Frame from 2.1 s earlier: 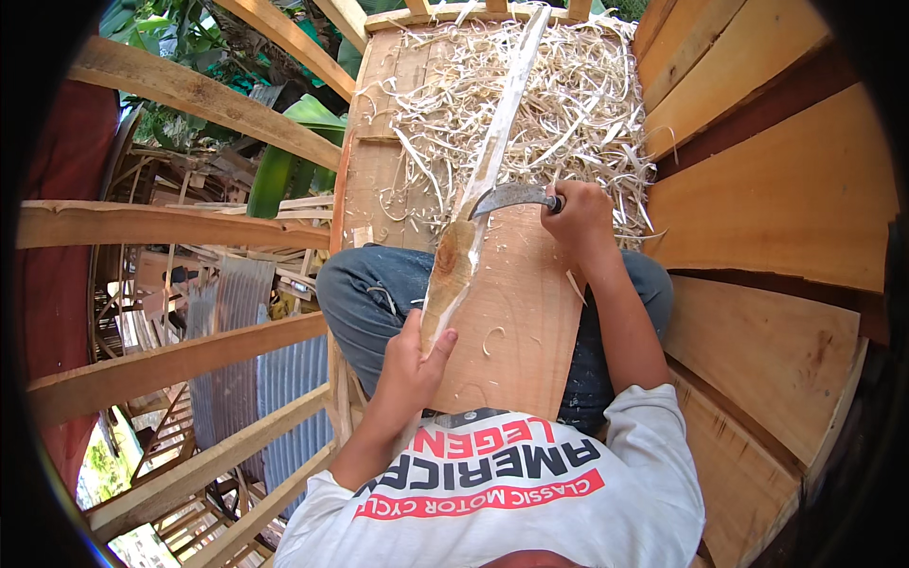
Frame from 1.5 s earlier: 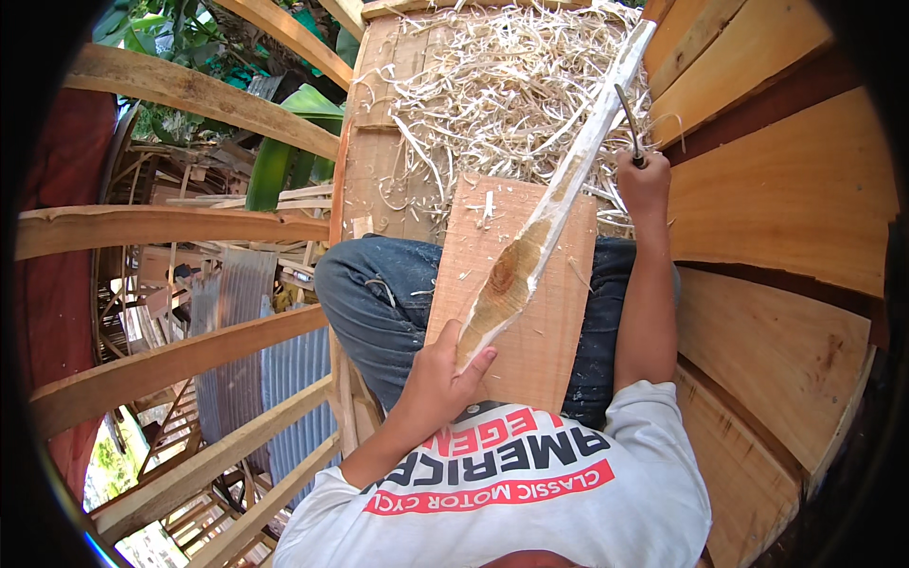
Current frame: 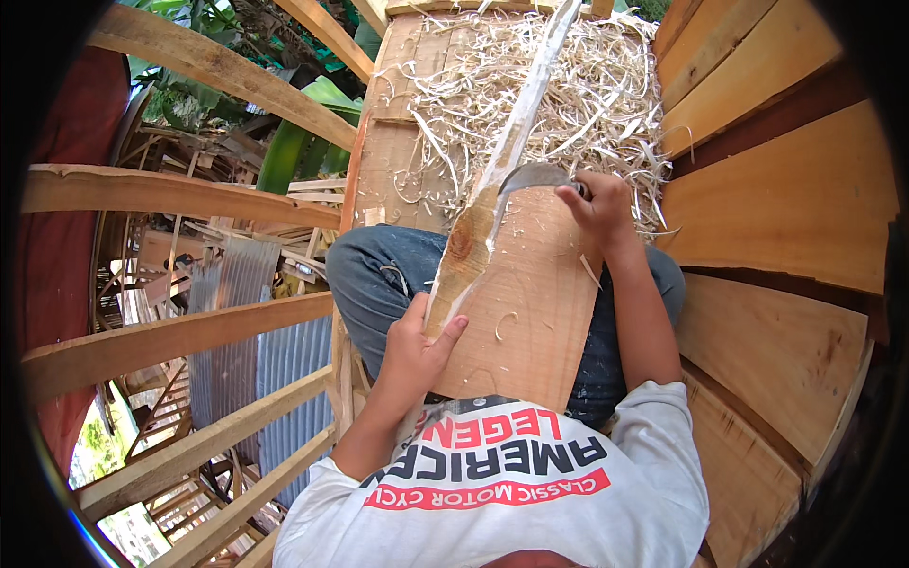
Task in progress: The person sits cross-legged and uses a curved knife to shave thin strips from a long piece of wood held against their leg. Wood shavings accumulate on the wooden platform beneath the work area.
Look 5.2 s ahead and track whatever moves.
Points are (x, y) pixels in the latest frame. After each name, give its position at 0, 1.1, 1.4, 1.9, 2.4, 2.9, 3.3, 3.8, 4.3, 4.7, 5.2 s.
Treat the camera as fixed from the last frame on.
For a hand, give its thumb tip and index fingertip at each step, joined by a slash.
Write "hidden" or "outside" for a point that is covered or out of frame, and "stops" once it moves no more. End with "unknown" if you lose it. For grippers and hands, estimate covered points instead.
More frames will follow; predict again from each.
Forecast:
long pale wooden stick with a knot: (486, 199) (511, 203) (485, 181) (499, 180) (521, 189) (497, 180) (524, 189) (522, 193) (496, 183) (528, 196) (555, 223)
curved knife with dark handle: (551, 176) (588, 149) (542, 200) (546, 205) (609, 148) (534, 206) (569, 183) (643, 131) (551, 181) (568, 176) (644, 129)
left hand: (465, 319)/(450, 310) (480, 316)/(471, 302) (468, 295)/(458, 281) (484, 309)/(452, 290) (490, 309)/(472, 287) (476, 301)/(453, 278) (494, 309)/(473, 284) (486, 320)/(477, 291) (468, 302)/(474, 301) (491, 314)/(480, 297) (503, 337)/(494, 322)
right hand: (551, 186)/(586, 199) (585, 160)/(604, 181) (535, 213)/(573, 211) (538, 211)/(590, 207) (599, 161)/(612, 180) (525, 220)/(575, 214) (558, 196)/(607, 194) (637, 145)/(640, 180) (548, 193)/(584, 205) (557, 188)/(603, 200) (640, 140)/(643, 182)

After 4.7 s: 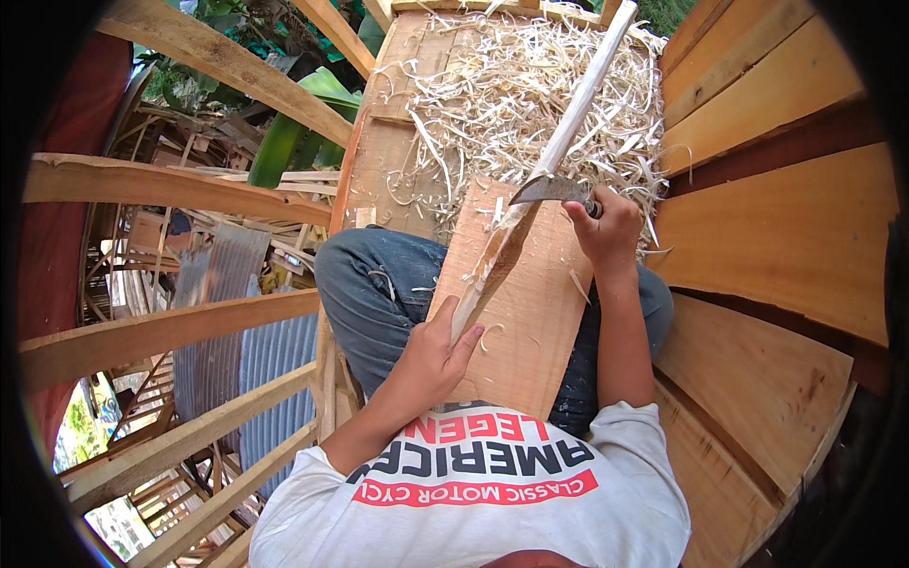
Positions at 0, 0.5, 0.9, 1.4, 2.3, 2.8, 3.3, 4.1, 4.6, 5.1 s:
long pale wooden stick with a knot: (523, 210) (548, 239) (475, 202) (519, 220) (468, 189) (480, 227) (481, 266) (480, 258) (483, 262) (480, 254)
curved knife with dark handle: (564, 190) (645, 147) (618, 155) (564, 189) (567, 172) (590, 149) (503, 293) (554, 220) (512, 266) (539, 207)
left hand: (478, 326)/(467, 308) (488, 350)/(480, 334) (448, 312)/(455, 311) (476, 338)/(462, 331) (440, 311)/(423, 304) (434, 335)/(414, 321) (429, 357)/(411, 347) stops
right hand: (552, 202)/(598, 216) (640, 159)/(639, 199) (607, 170)/(613, 199) (556, 197)/(594, 212) (565, 184)/(586, 206) (579, 190)/(583, 194) (523, 319)/(536, 315) (579, 241)/(595, 248) (532, 287)/(552, 289) (562, 221)/(581, 222)

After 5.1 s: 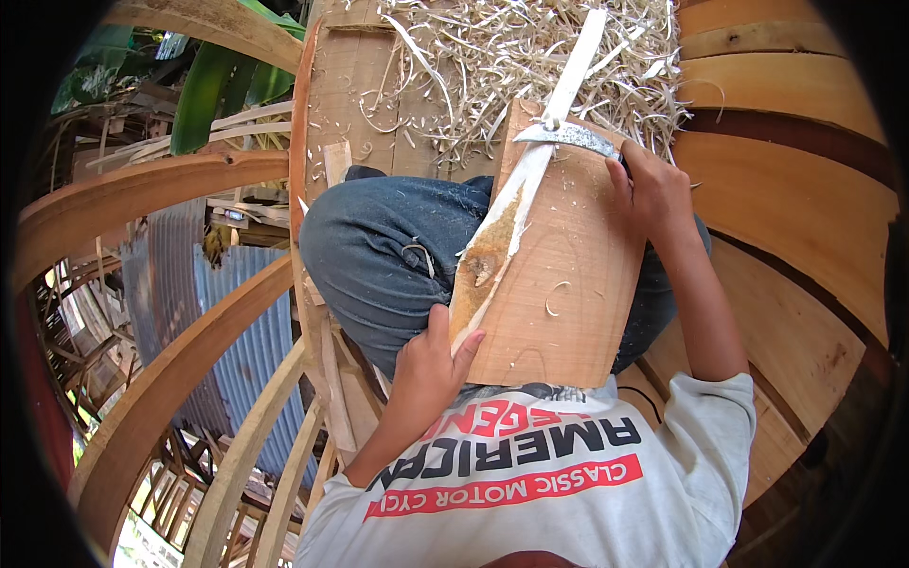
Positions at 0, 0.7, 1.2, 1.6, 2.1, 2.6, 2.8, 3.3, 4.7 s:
long pale wooden stick with a knot: (517, 196) (518, 198) (523, 202) (520, 195) (516, 189) (516, 188) (511, 183) (510, 192) (484, 178)
curved knife with dark handle: (582, 138) (576, 165) (690, 68) (576, 162) (640, 43) (571, 140) (578, 125) (627, 42) (548, 118)
left hand: (481, 333)/(449, 327) (481, 336)/(446, 329) (483, 337)/(448, 332) (476, 337)/(445, 330) (481, 335)/(448, 330) (472, 335)/(444, 328) (473, 333)/(445, 325) (473, 331)/(448, 326) (452, 317)/(445, 318)
right hand: (615, 159)/(632, 160) (604, 186)/(631, 196) (692, 86)/(700, 108) (607, 182)/(631, 194) (660, 72)/(672, 92) (604, 161)/(629, 177) (604, 139)/(630, 154) (627, 55)/(649, 72) (564, 133)/(609, 147)

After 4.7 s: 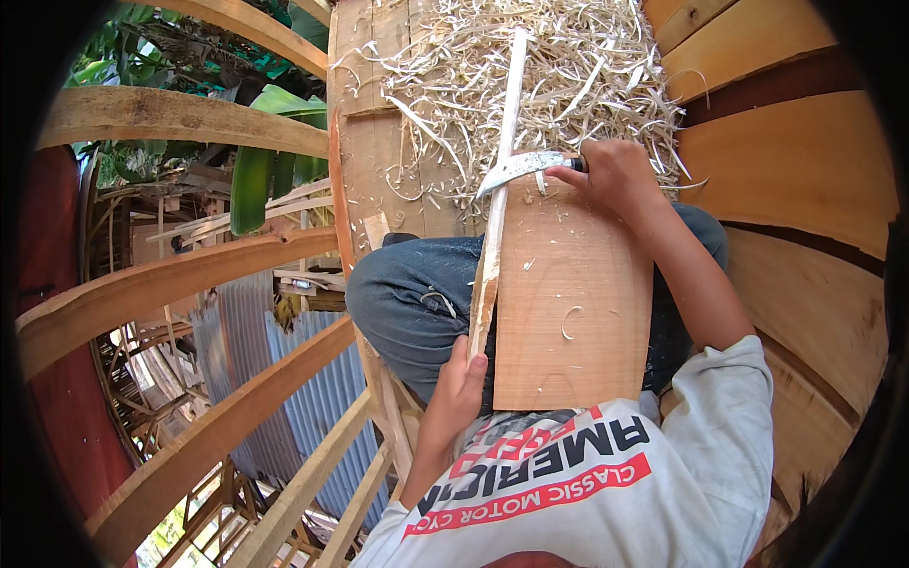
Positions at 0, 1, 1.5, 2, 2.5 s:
long pale wooden stick with a knot: (494, 227) (484, 228) (504, 210) (484, 215) (492, 226)
curved knife with dark handle: (537, 160) (518, 68) (610, 34) (537, 143) (523, 117)
left hand: (481, 351)/(480, 354) (480, 344)/(484, 351) (479, 347)/(491, 358) (471, 354)/(480, 366) (480, 356)/(490, 373)
right hand: (552, 171)/(601, 171) (526, 79)/(581, 94) (611, 53)/(645, 86) (574, 161)/(591, 169) (566, 127)/(580, 120)

